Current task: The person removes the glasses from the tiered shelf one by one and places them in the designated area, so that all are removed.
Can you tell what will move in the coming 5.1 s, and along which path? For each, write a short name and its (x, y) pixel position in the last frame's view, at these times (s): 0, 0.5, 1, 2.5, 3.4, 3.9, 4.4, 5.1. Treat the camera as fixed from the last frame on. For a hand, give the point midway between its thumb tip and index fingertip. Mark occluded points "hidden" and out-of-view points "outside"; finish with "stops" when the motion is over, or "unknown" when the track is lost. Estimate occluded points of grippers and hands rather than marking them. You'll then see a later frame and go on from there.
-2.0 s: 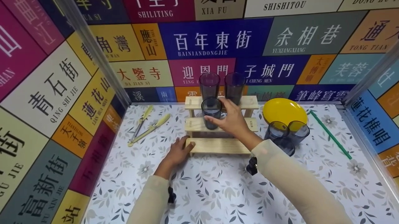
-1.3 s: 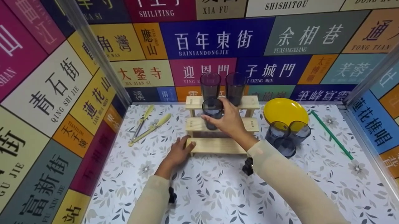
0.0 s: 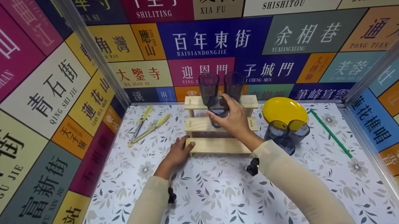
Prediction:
dark translucent glass: (218, 111) (226, 112) (239, 113) (276, 121) (296, 126) (307, 130) (313, 135) (308, 150)
right hand: (218, 101) (225, 104) (238, 105) (276, 112) (296, 116) (307, 120) (313, 126) (307, 141)

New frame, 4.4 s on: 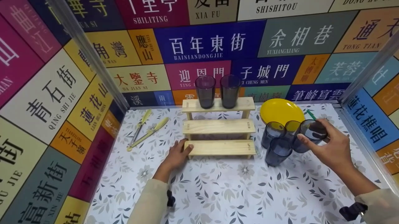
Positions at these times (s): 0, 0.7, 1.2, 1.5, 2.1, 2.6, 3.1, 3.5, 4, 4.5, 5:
dark translucent glass: (309, 135) (304, 150) (301, 152) (299, 152) stops
right hand: (309, 126) (303, 142) (303, 144) (302, 144) (302, 141) (309, 127) (289, 103) (262, 91) (240, 82) (231, 80) (230, 80)

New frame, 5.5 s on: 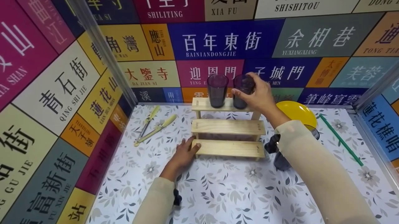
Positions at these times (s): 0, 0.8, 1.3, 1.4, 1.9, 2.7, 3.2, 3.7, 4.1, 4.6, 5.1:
dark translucent glass: (243, 91) (251, 91) (258, 93) (260, 95) (270, 101) (282, 113) (288, 121) (292, 129) (295, 137) (298, 148) (300, 156)
right hand: (243, 80) (251, 79) (257, 81) (261, 83) (270, 90) (281, 104) (288, 112) (293, 120) (295, 128) (297, 138) (300, 147)

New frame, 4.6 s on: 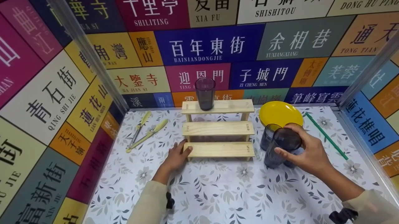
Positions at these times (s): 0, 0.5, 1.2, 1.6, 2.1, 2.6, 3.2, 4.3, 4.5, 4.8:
dark translucent glass: (284, 145) (286, 152) (287, 168) (288, 172) (285, 173) (284, 173) (283, 172) (271, 173) stops
right hand: (283, 136) (285, 144) (287, 160) (287, 164) (285, 166) (284, 166) (284, 166) (287, 140) (280, 129) (266, 114)

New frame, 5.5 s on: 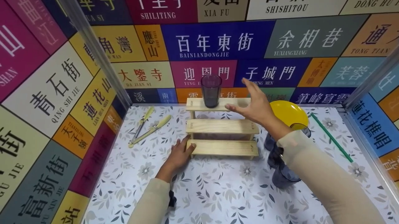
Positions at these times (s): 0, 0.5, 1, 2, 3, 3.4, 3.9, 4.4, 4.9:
dark translucent glass: (211, 91) (211, 91) (211, 91) (216, 89) (243, 92) (258, 98) (275, 106) (294, 122) (310, 139)
right hand: (238, 90) (220, 83) (213, 82) (217, 78) (243, 80) (259, 87) (276, 98) (293, 114) (310, 131)

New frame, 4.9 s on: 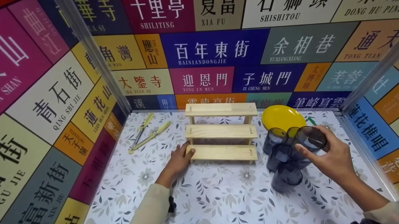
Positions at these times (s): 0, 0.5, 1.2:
dark translucent glass: (307, 142) (320, 158) (317, 171)
right hand: (306, 134) (319, 148) (316, 160)

